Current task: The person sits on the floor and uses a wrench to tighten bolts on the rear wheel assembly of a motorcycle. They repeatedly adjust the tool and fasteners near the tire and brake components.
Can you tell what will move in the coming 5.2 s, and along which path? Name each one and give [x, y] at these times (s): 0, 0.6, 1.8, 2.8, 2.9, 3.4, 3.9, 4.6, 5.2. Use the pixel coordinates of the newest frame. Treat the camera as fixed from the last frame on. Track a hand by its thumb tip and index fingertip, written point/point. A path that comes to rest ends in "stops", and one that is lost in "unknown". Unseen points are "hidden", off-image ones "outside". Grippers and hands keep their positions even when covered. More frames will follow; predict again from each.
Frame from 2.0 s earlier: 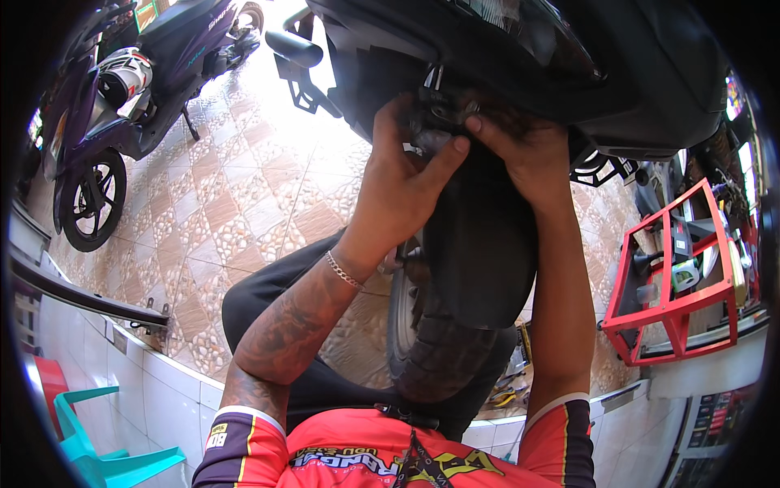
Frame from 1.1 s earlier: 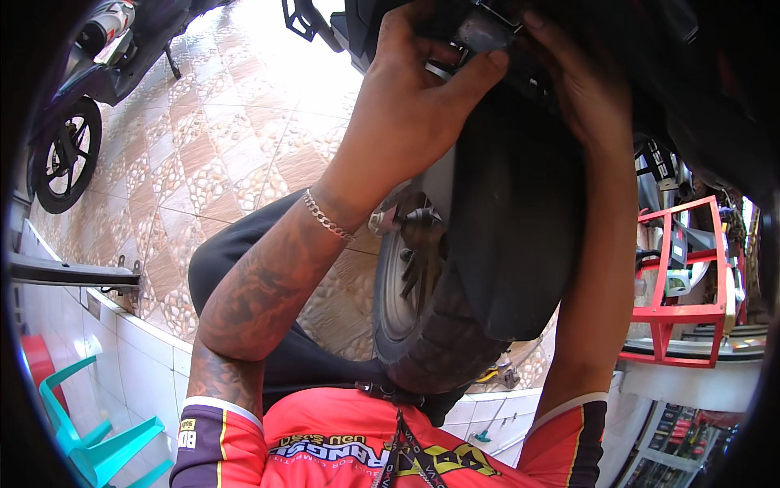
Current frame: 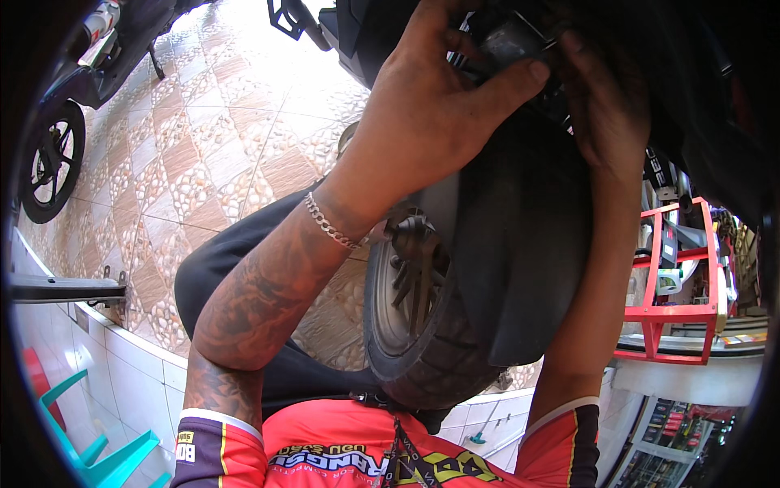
small black LED spotlight with clear lens: [512, 39] [510, 12] [517, 49] [519, 56] [517, 56] [521, 60] [520, 62] [522, 65] [524, 67]
bent metal mounting bracket: [536, 32] hidden [561, 39] [574, 35] [574, 30] [580, 38] [576, 44] [573, 46] [578, 50]
left hand: [532, 76]/[492, 23] [519, 56]/[463, 5] [538, 90]/[476, 17] [538, 100]/[474, 19] [537, 100]/[472, 20] [536, 107]/[474, 22] [540, 109]/[476, 23] [534, 109]/[479, 25] [533, 113]/[486, 24]
right hand: [571, 46]/[567, 23] outside [563, 43]/[565, 13] [597, 32]/outside [585, 34]/outside [564, 56]/[576, 5] [603, 52]/[581, 13] [595, 34]/[565, 3] [598, 39]/[570, 11]

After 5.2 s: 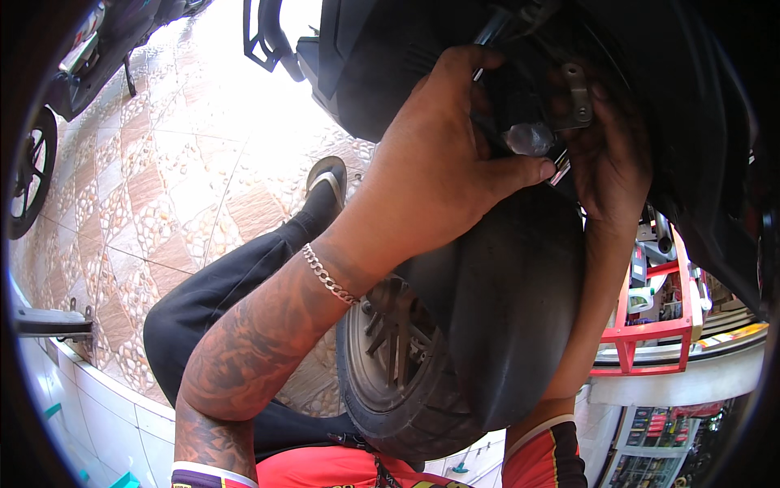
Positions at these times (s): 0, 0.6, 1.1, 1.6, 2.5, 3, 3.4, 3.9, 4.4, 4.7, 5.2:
small black LED spotlight with clear lens: [525, 126] [531, 115] [530, 113] [532, 107] [531, 102] [533, 105] [535, 104] [533, 105] [536, 104] [532, 103] [525, 107]
bent metal mounting bracket: [578, 104] [596, 91] [594, 105] [604, 112] [592, 100] [590, 103] [586, 101] [586, 104] [589, 98] [590, 94] [576, 91]
left hand: [531, 177]/[487, 72] [542, 165]/[497, 64] [552, 165]/[489, 63] [536, 152]/[500, 66] [549, 151]/[491, 65] [580, 149]/[499, 58] [568, 156]/[502, 61] [565, 158]/[501, 60] [571, 170]/[500, 53] [553, 152]/[492, 61] [545, 151]/[492, 64]
right hand: [602, 94]/[573, 60] [624, 103]/[594, 66] [560, 94]/[552, 74] [572, 109]/[571, 79] [620, 91]/[601, 59] [619, 101]/[604, 54] [617, 84]/[588, 55] [614, 94]/[587, 71] [600, 127]/[590, 74] [590, 121]/[589, 73] [585, 132]/[580, 93]

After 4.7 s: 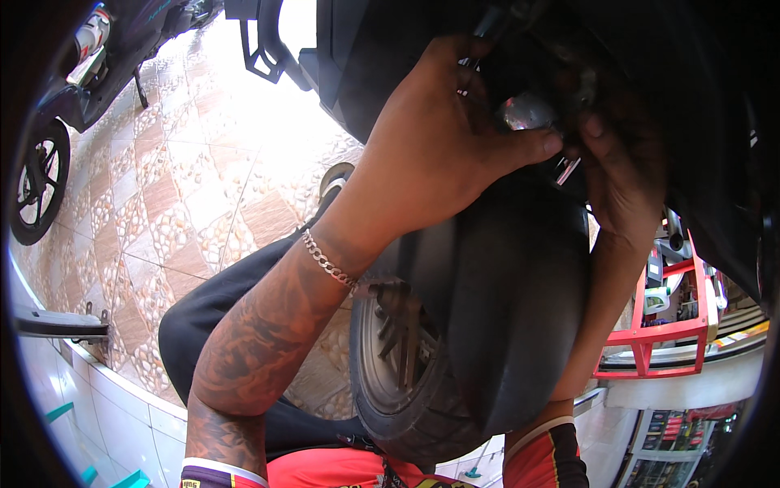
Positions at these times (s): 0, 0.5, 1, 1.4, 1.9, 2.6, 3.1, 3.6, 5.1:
small black LED spotlight with clear lens: [526, 101] [520, 105] [515, 108] [512, 110] [495, 132] [441, 133] [424, 134] [420, 137] [432, 66]
bent metal mounting bracket: [586, 88] [572, 85] [570, 101] [566, 114] [559, 125] [516, 135] [524, 126] [502, 121] hidden
left hand: [549, 150]/[485, 61] [541, 149]/[485, 64] [526, 152]/[487, 66] [538, 156]/[486, 67] [519, 183]/[487, 78] [475, 186]/[446, 71] [463, 188]/[445, 116] [456, 180]/[435, 111] [418, 109]/[397, 79]
right hand: [588, 115]/[585, 66] [583, 127]/[576, 87] [575, 131]/[568, 96] [554, 140]/[559, 116] [554, 179]/[544, 143] [507, 201]/[517, 124] [516, 195]/[516, 125] [501, 193]/[503, 121] [434, 113]/[451, 91]

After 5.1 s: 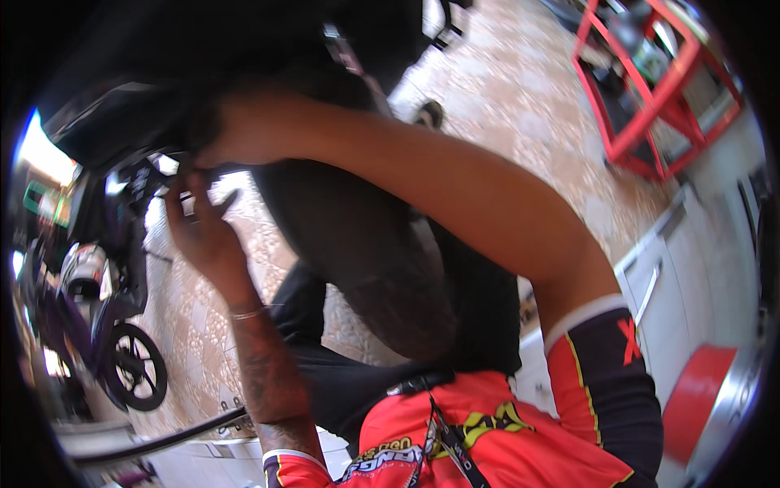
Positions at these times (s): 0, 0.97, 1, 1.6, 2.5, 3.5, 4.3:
stubby black screwdriver: hidden [506, 275] [506, 271] [515, 257] hidden [518, 259] [516, 260]
left hand: [195, 177]/[192, 169] [176, 167]/[174, 162] [177, 166]/[175, 161] [176, 169]/[176, 167] [182, 171]/[180, 170] [188, 170]/[181, 173] [188, 174]/[183, 176]
right hand: [199, 172]/[212, 144] [506, 281]/[508, 272] [504, 277]/[506, 268] [510, 259]/[514, 259] [508, 243]/[505, 246] [508, 262]/[510, 260] [506, 264]/[510, 259]

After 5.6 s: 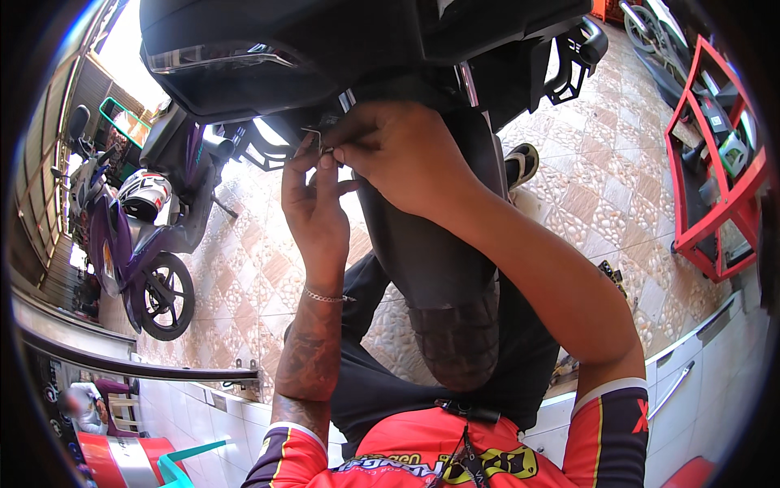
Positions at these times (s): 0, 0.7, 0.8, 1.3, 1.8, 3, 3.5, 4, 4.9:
small black LED spotlight with clear lens: [319, 149] [319, 146] [320, 147] [321, 147] [329, 149] [334, 134] [338, 140] [346, 134] [344, 152]
small silver bolt: [329, 152] [338, 154] [339, 154] [335, 150] [349, 158] hidden hidden hidden hidden
stubby black screwdriver: hidden hidden hidden hidden hidden [567, 136] [553, 337] [574, 321] [359, 155]
left hand: [323, 159]/[326, 150] [330, 159]/[333, 151] [332, 160]/[334, 149] [340, 164]/[335, 151] [352, 170]/[344, 157] [323, 156]/[319, 145] [326, 152]/[322, 145] [348, 162]/[345, 155] [367, 171]/[356, 159]
right hand: [342, 152]/[335, 142] [350, 157]/[336, 137] [349, 158]/[330, 137] [351, 152]/[341, 132] [362, 155]/[347, 149] [565, 183]/[565, 157] [549, 340]/[552, 333] [571, 316]/[574, 316] [347, 155]/[347, 142]

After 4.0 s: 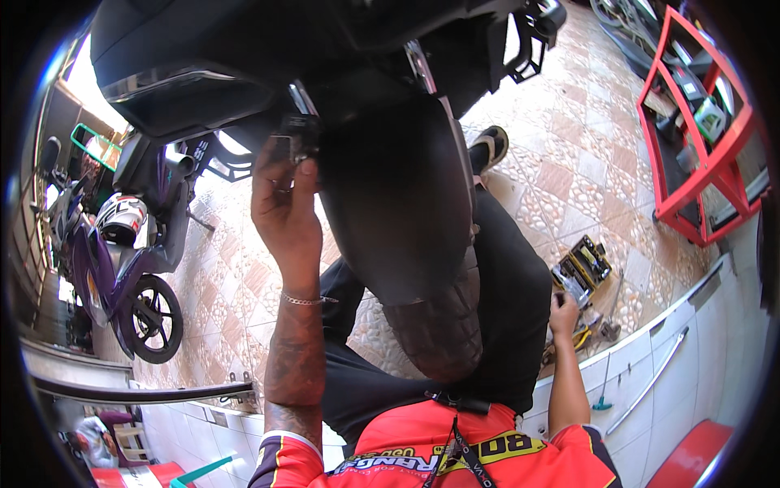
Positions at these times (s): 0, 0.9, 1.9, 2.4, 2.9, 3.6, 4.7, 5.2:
small black LED spotlight with clear lens: [300, 137] [300, 155] [308, 149] [305, 146] [305, 145] [295, 146] [286, 143] [286, 142]
stubby black screwdriver: [559, 299] [312, 157] [333, 154] [329, 150] [327, 157] [322, 153] [324, 131] [320, 132]
left hand: [305, 165]/[302, 158] [325, 172]/[313, 160] [334, 172]/[320, 162] [332, 171]/[313, 160] [328, 170]/[312, 163] [321, 170]/[308, 168] [312, 166]/[298, 160] [313, 168]/[295, 157]
right hand: [556, 294]/[559, 294] [300, 159]/[299, 145] [325, 169]/[311, 157] [321, 165]/[307, 152] [317, 171]/[300, 159] [307, 162]/[294, 148] [295, 157]/[306, 145] [302, 155]/[303, 145]

